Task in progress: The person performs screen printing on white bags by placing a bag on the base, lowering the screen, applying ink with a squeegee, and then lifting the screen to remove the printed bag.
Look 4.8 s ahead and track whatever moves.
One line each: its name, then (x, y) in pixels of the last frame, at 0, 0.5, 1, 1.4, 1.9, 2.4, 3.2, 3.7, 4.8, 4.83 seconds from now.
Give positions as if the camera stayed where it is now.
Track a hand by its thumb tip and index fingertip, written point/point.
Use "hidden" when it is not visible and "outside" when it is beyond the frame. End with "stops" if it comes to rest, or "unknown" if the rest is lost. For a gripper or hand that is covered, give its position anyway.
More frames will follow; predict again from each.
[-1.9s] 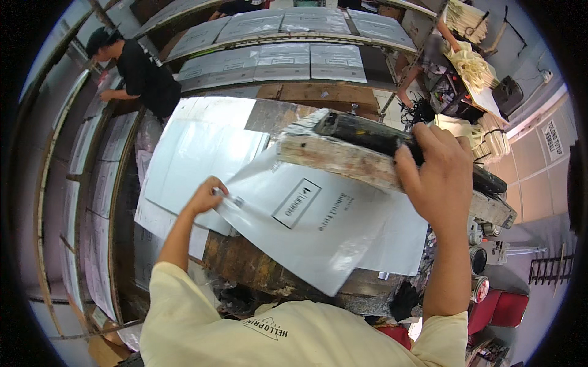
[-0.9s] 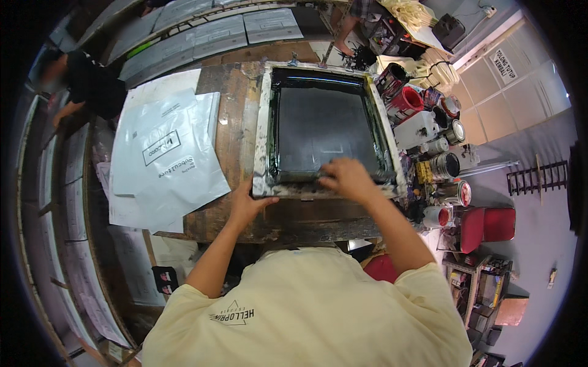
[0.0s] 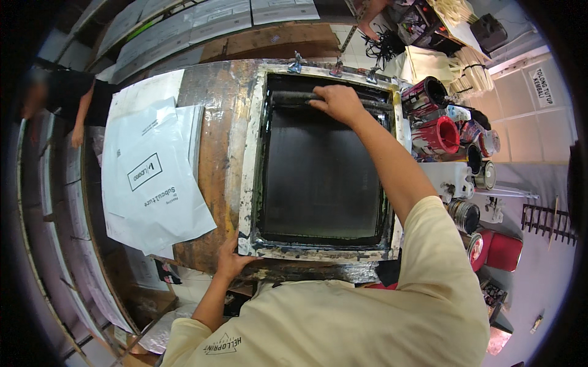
wooden screen printing frame: (322, 163) (324, 179) (339, 195) (337, 158) (335, 109) (336, 148) (325, 168) (327, 161) (359, 171) (360, 167)
black squeegee: (331, 100) (333, 217) (357, 212) (367, 150) (389, 91) (362, 163) (324, 234) (330, 137) (380, 225) (385, 221)
white plastic bag: (362, 271) (362, 271) (362, 271) (324, 213) (300, 194) (178, 190) (172, 197) stops
left hand: (259, 256)/(245, 231) (259, 249)/(248, 224) (253, 209)/(249, 199) (261, 216)/(258, 212) (205, 202)/(210, 194) (111, 188)/(115, 177) (267, 243)/(250, 215) (262, 252)/(245, 222) (237, 232)/(217, 195) (236, 222)/(220, 190)
right hand: (310, 104)/(317, 96) (309, 218)/(320, 206) (320, 212)/(350, 196) (330, 152)/(370, 113) (347, 68)/(403, 78) (351, 171)/(377, 137) (307, 244)/(312, 230) (313, 145)/(315, 129) (334, 221)/(359, 208) (334, 216)/(360, 201)

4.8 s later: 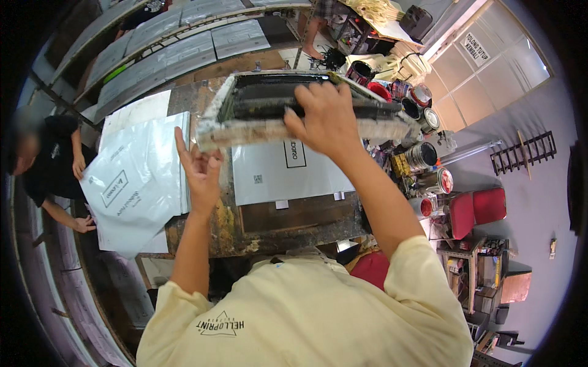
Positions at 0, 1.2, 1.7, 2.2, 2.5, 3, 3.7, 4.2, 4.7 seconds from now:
wooden screen printing frame: (303, 108) (276, 78) (294, 82) (288, 141) (285, 142) (285, 142) (287, 138) (292, 99) (295, 74)
black squeegee: (322, 110) (293, 41) (299, 62) (302, 194) (296, 194) (284, 105) (304, 184) (306, 83) (305, 44)
white plastic bag: (292, 171) (237, 181) (164, 206) stops
left hand: (223, 157)/(209, 139) (150, 191)/(154, 184) (125, 165)/(117, 152) (253, 216)/(229, 190) (252, 224)/(229, 199) (248, 230)/(230, 209) (248, 212)/(227, 191) (233, 185)/(228, 176) (239, 193)/(234, 191)
right hand: (287, 115)/(301, 103) (287, 38)/(298, 26) (294, 67)/(305, 46) (288, 203)/(288, 188) (284, 208)/(280, 190) (269, 110)/(272, 102) (284, 189)/(291, 178) (277, 88)/(293, 77) (273, 44)/(291, 40)

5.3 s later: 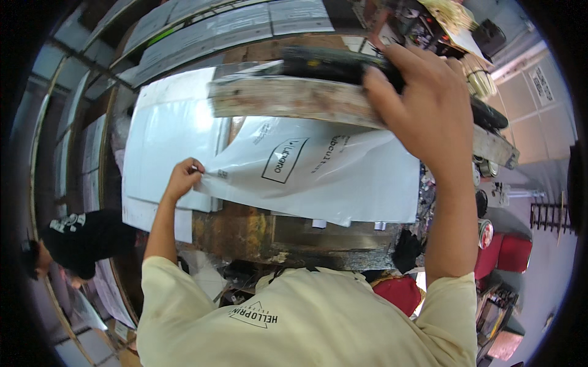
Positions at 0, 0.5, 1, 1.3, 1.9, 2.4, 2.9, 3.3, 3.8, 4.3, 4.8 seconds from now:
wooden screen printing frame: (358, 96) (372, 120) (363, 140) (346, 156) (343, 154) (343, 154) (356, 142) (354, 126) (354, 105) (368, 107) (378, 118)
black squeegee: (395, 75) (409, 120) (384, 152) (348, 217) (346, 131) (348, 125) (376, 176) (396, 128) (396, 80) (398, 106) (404, 122)
white plastic bag: (294, 165) (220, 182) (192, 193) (192, 193) (192, 193) (192, 193) (192, 193) (192, 193) hidden hidden hidden
white plastic bag: (386, 193) (386, 193) (386, 193) (386, 193) (386, 193) (386, 193) (386, 193) (386, 193) (351, 171) (331, 183) (234, 189)
left hand: (198, 176)/(201, 171) (136, 161)/(140, 157) (267, 189)/(249, 137) (289, 228)/(273, 201) (285, 239)/(265, 205) (281, 236)/(268, 216) (279, 192)/(262, 169) (280, 205)/(276, 197) (279, 204)/(277, 199) (260, 178)/(261, 174) (168, 145)/(171, 144)
right hand: (371, 73)/(391, 60) (374, 119)/(393, 106) (353, 156)/(372, 127) (333, 223)/(338, 208) (329, 142)/(331, 127) (331, 124)/(338, 117) (350, 181)/(367, 166) (364, 128)/(384, 112) (365, 76)/(396, 74) (369, 104)/(390, 90) (380, 120)/(397, 104)

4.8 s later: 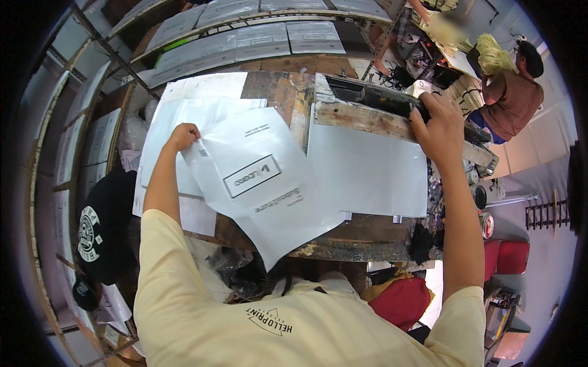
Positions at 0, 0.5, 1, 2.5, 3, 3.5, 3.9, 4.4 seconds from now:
wooden screen printing frame: (400, 117) (390, 127) (395, 142) (362, 157) (382, 142) (378, 113) (384, 105) (383, 108)
black squeegee: (427, 112) (420, 124) (415, 141) (368, 118) (400, 165) (418, 89) stops
white plastic bag: (262, 183) (230, 185) (230, 185) (230, 185) (230, 185) (230, 185) (230, 185) hidden
white plastic bag: (369, 172) (369, 172) (369, 172) (369, 172) (369, 172) (370, 167) (376, 159) (271, 182)
left hand: (193, 139)/(197, 138) (238, 145)/(236, 129) (328, 137)/(307, 137) (313, 230)/(297, 204) (318, 179)/(301, 157) (309, 197)/(305, 195) (306, 182)/(304, 178) (194, 142)/(195, 140)
right hand: (412, 110)/(421, 100) (399, 117)/(409, 99) (379, 132)/(399, 113) (353, 122)/(358, 115) (379, 168)/(392, 156) (418, 92)/(423, 79) (414, 82)/(421, 80) (410, 88)/(418, 77)

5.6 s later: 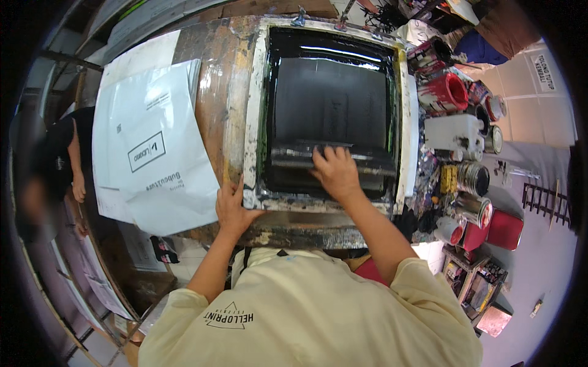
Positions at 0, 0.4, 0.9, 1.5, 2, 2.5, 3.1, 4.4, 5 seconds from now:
wooden screen printing frame: (331, 115) (331, 115) (333, 122) (330, 66) (362, 80) (337, 73) (339, 118) (340, 120) (342, 65)
black squeegee: (333, 158) (340, 55) (344, 183) (408, 19) (424, 66) (413, 61) (364, 159) (350, 183) (421, 25)
white plastic bag: hidden hidden hidden (333, 147) (329, 142) (200, 154) (144, 175) stops
white plastic bag: hidden hidden hidden hidden hidden (334, 175) (334, 175) hidden (335, 149)
left hand: (264, 212)/(243, 175) (268, 219)/(243, 180) (264, 208)/(243, 175) (263, 180)/(261, 171) (231, 153)/(232, 145) (122, 130)/(129, 128) (249, 204)/(218, 136) (261, 208)/(239, 173) (261, 181)/(259, 173)
right hand: (314, 171)/(315, 150) (318, 57)/(326, 49) (316, 181)/(330, 167) (415, 6)/(430, 7) (385, 48)/(405, 29) (399, 62)/(421, 37) (336, 168)/(358, 126) (320, 179)/(336, 164) (419, 28)/(429, 7)

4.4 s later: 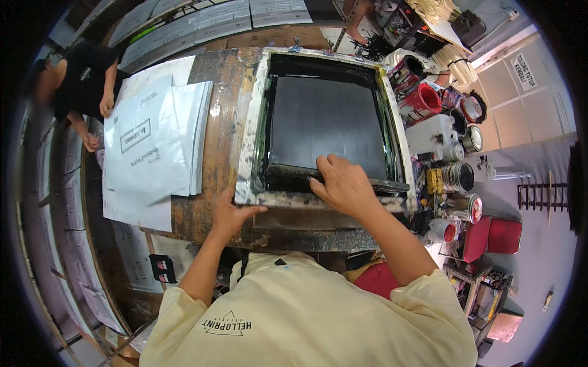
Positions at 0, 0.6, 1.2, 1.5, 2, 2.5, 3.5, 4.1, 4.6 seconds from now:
wooden screen printing frame: (326, 128) (319, 76) (342, 88) (330, 74) (312, 70) (324, 131) (321, 131) (321, 87) (324, 66)
black squeegee: (337, 179) (358, 38) (374, 67) (365, 48) (360, 31) (331, 197) (325, 138) (357, 68) (360, 38)
white plastic bag: hidden (326, 159) (327, 146) (296, 146) (182, 172) (170, 160) stops
white plastic bag: hidden hidden hidden (316, 156) (316, 156) (316, 156) (316, 156) (316, 156) (325, 141)
left hand: (261, 207)/(243, 176) (261, 191)/(259, 184) (271, 148)/(266, 145) (208, 152)/(212, 145) (124, 124)/(127, 120) (268, 210)/(250, 185) (267, 217)/(249, 190) (259, 189)/(255, 181) (270, 163)/(267, 159)
right hand: (312, 176)/(325, 163) (354, 39)/(365, 26) (329, 57)/(350, 53) (333, 46)/(352, 39) (366, 36)/(375, 17) (309, 204)/(315, 190) (305, 141)/(314, 131) (335, 68)/(354, 59) (341, 36)/(360, 30)

